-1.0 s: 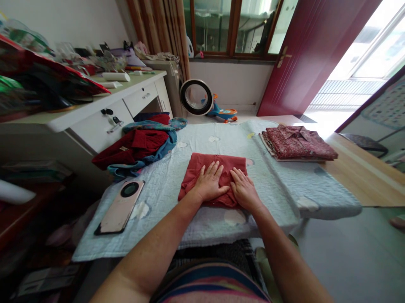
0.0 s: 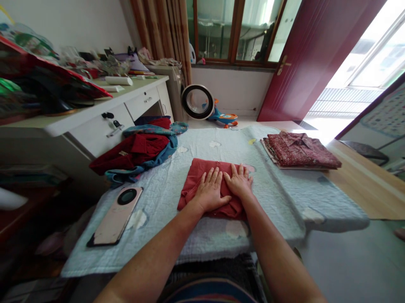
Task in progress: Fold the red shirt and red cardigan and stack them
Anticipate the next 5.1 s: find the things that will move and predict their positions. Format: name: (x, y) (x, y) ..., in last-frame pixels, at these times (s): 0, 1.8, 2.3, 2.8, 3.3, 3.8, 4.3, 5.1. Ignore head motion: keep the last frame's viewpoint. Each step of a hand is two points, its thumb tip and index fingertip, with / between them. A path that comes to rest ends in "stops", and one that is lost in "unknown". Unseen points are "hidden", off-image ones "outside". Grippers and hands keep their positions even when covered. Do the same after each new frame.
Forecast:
left hand: (229, 197)/(222, 173) (196, 164)/(194, 164) (197, 161)/(197, 157) (185, 191)/(189, 189) (180, 190)/(186, 189) (182, 190)/(185, 189) (178, 192)/(185, 191) (179, 188)/(188, 189)
right hand: (225, 173)/(233, 165) (217, 174)/(220, 165) unknown

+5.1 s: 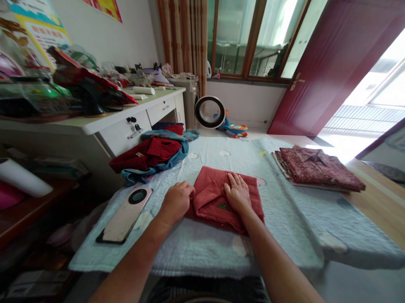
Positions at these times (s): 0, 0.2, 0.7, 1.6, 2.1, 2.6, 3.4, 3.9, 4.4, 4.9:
left hand: (188, 194)/(196, 196) (218, 180)/(223, 176) (229, 184)/(229, 173) (229, 185)/(227, 172) (229, 180)/(224, 170) (224, 176)/(216, 169) (204, 197)/(204, 192) (205, 193)/(202, 183) (205, 178)/(202, 170) (192, 193)/(192, 192)
right hand: (226, 184)/(229, 174) (227, 184)/(229, 175) (237, 184)/(234, 174) (237, 185)/(242, 177) (236, 186)/(238, 177) (236, 186)/(244, 178) (250, 189)/(249, 186) (252, 189)/(257, 181) (257, 205)/(263, 194) (245, 178)/(244, 178)

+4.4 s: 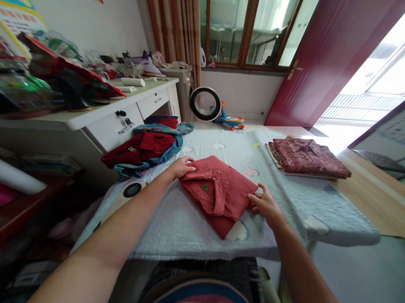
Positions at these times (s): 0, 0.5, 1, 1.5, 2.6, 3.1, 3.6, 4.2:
brick-red collared shirt: (218, 191) (218, 191) (218, 191) (219, 189) (207, 194) stops
left hand: (198, 170)/(195, 163) (184, 185)/(185, 184) (201, 193)/(198, 188) (198, 175)/(196, 169) (220, 191)/(217, 176) (221, 192)/(218, 177) (217, 190)/(215, 174) (192, 184)/(189, 169)
right hand: (247, 195)/(255, 184) (238, 170)/(237, 170) (228, 168)/(229, 172) (240, 177)/(242, 179) (219, 179)/(216, 170) (219, 171)/(215, 166) (217, 170)/(215, 165) (214, 171)/(214, 164)

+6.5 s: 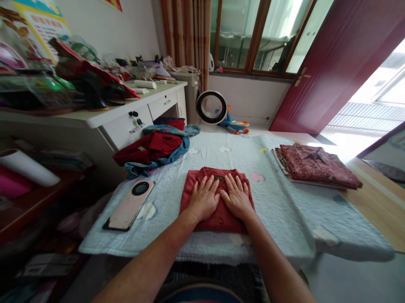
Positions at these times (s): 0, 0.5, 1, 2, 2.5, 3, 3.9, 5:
brick-red collared shirt: (218, 198) (218, 198) (217, 200) (312, 159) (326, 151) (317, 155) stops
left hand: (218, 194)/(218, 181) (216, 192)/(210, 178) (194, 193)/(179, 178) (288, 156)/(285, 148) (311, 151)/(307, 140) (297, 156)/(285, 143) (311, 166)/(305, 156) (211, 176)/(209, 168)
right hand: (222, 190)/(224, 177) (232, 188)/(233, 177) (244, 196)/(249, 196) (339, 166)/(337, 162) (355, 160)/(358, 156) (344, 160)/(360, 159) (311, 154)/(312, 150) (234, 171)/(234, 167)

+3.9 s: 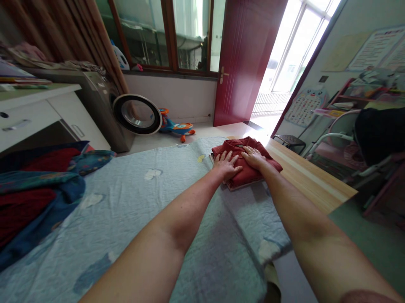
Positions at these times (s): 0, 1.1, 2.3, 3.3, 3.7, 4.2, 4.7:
dark red knit cardigan: (23, 212) (23, 212) (23, 212) (23, 212) (23, 212) (24, 206) (5, 194)
blue floral garment: (66, 189) (66, 189) (66, 189) (37, 200) (43, 191) outside outside
left hand: (243, 167)/(238, 156) (124, 239)/(124, 221) outside (38, 178)/(53, 178) (87, 202)/(97, 187) outside outside
right hand: (241, 152)/(243, 147) (165, 209)/(166, 200) stops

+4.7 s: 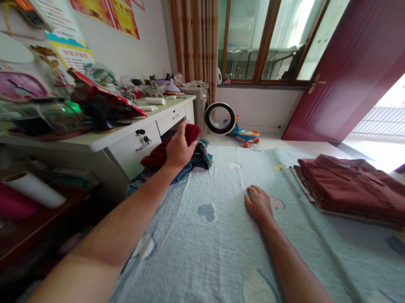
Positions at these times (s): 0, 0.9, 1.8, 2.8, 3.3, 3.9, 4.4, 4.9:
dark red knit cardigan: (171, 149) (195, 170) (208, 166) (239, 202) (241, 191) (240, 215) (240, 210) (241, 211)
blue floral garment: (195, 160) (195, 160) (195, 160) (195, 160) (195, 160) (195, 160) (176, 161) hidden
left hand: (195, 142)/(188, 122) (174, 179)/(184, 163) (217, 169)/(220, 165) (203, 188)/(208, 170) (243, 207)/(242, 192) (211, 169)/(211, 157) (207, 153)/(204, 154) unknown
right hand: (247, 195)/(247, 189) (247, 195)/(246, 190) (247, 189)/(240, 181) (264, 208)/(254, 200) (284, 167)/(279, 165) (258, 185)/(255, 178) stops

